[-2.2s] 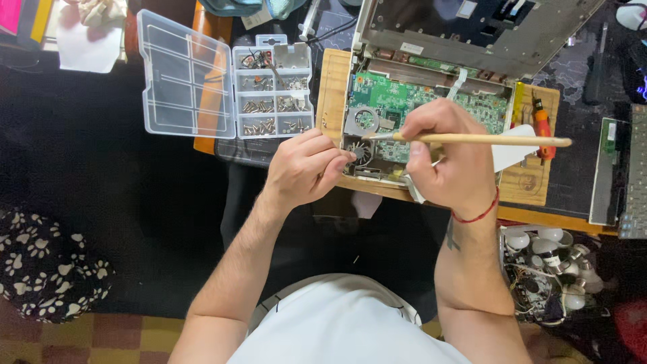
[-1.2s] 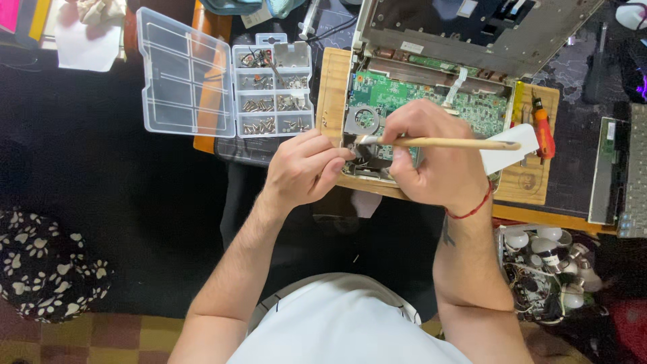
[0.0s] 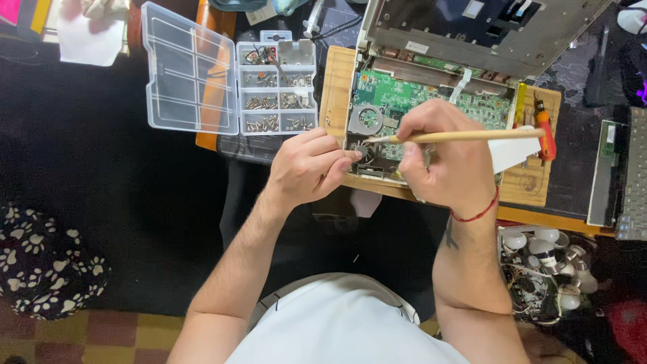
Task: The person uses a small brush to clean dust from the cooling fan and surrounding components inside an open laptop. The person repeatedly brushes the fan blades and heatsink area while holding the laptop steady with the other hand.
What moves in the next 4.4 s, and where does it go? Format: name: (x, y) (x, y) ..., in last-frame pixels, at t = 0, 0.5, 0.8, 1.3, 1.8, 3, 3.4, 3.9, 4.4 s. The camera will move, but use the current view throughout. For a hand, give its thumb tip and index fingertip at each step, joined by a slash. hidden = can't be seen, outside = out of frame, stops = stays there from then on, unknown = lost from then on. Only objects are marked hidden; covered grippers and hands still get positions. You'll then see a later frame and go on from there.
small wooden-handled paintbrush: (451, 136) (439, 146) (419, 154) (431, 145) (457, 134) (439, 130) (428, 125) (447, 129) (494, 142)
right hand: (407, 141)/(400, 140) (405, 148)/(394, 147) (394, 154)/(384, 154) (404, 152)/(394, 151) (409, 135)/(404, 132) (402, 140)/(394, 141) (396, 139)/(392, 140) (407, 139)/(400, 137) (455, 146)/(449, 141)

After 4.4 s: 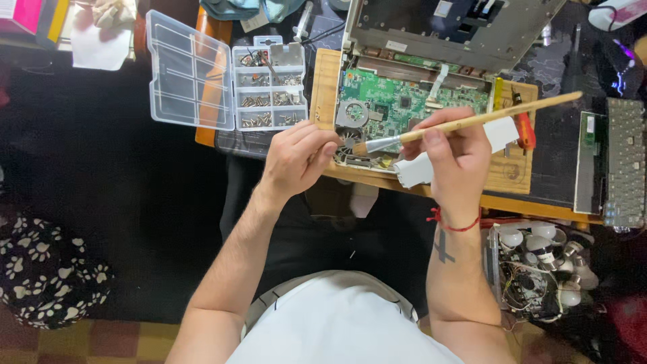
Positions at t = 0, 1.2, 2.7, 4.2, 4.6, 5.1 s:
small wooden-handled paintbrush: (465, 122) (420, 193) (418, 190) (465, 152) (435, 143) (388, 139)
left hand: (335, 145)/(342, 144) (325, 147)/(338, 160) (342, 148)/(348, 145) (335, 150)/(345, 147) (336, 158)/(341, 152) (337, 158)/(339, 152)
right hand: (430, 127)/(426, 125) (409, 185)/(396, 179) (404, 184)/(400, 173) (426, 138)/(416, 136) (390, 131)/(386, 130) (364, 134)/(364, 134)

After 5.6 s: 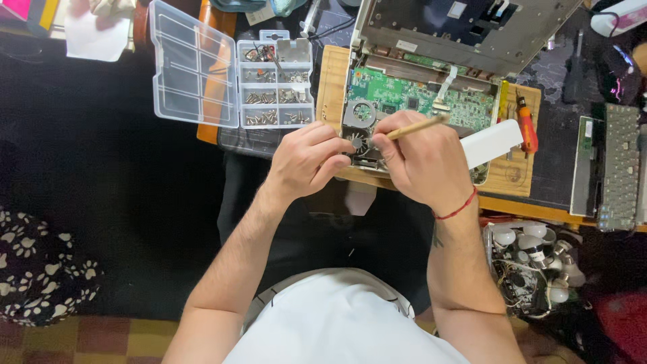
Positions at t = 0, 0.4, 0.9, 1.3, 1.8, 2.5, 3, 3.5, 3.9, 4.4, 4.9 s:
small wooden-handled paintbrush: (404, 130) (398, 124) (394, 126) (390, 126) (394, 130) (435, 126) (477, 144) (462, 167) (472, 173) (457, 184) (457, 183)
left hand: (349, 160)/(351, 151) (348, 159)/(352, 149) (348, 159)/(351, 147) (348, 159)/(350, 147) (347, 158)/(351, 145) (347, 157)/(350, 147) (348, 142)/(351, 143) (370, 162)/(371, 162) (352, 163)/(346, 175) (367, 181)/(380, 163) (372, 202)/(376, 169)
right hand: (376, 133)/(376, 137) (374, 132)/(373, 135) (371, 128)/(371, 130) (373, 131)/(370, 134) (371, 130)/(370, 134) (395, 129)/(389, 132) (449, 143)/(435, 142) (435, 169)/(423, 160) (460, 171)/(433, 164) (428, 187)/(425, 179) (428, 182)/(422, 172)

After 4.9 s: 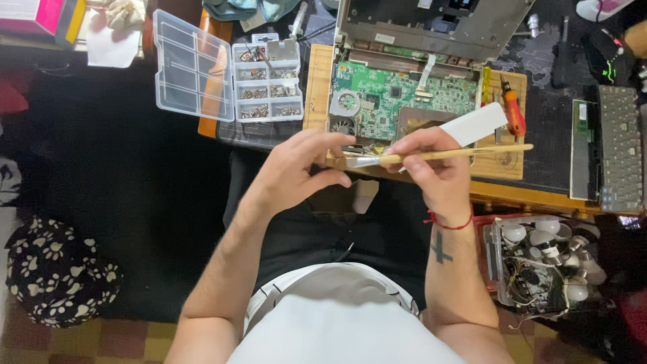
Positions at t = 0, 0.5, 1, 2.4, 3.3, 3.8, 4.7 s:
small wooden-handled paintbrush: (432, 156) (449, 142) (434, 117) (369, 83) (358, 90) (353, 96) (356, 90)
left hand: (350, 177)/(351, 143) (312, 135)/(329, 142) (308, 138)/(333, 134) (315, 141)/(329, 135) (319, 137)/(322, 144) stops
right hand: (404, 156)/(400, 148) (426, 138)/(421, 131) (403, 115)/(403, 107) (345, 93)/(349, 95) (335, 100)/(341, 101) (334, 105)/(339, 105) (338, 99)/(342, 100)

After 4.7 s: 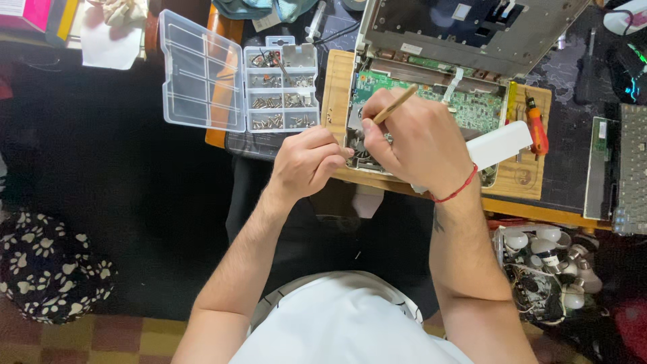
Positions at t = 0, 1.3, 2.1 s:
small wooden-handled paintbrush: (386, 113) (399, 109) (400, 120)
right hand: (366, 122)/(369, 122) (378, 118)/(382, 121) (380, 128)/(388, 132)

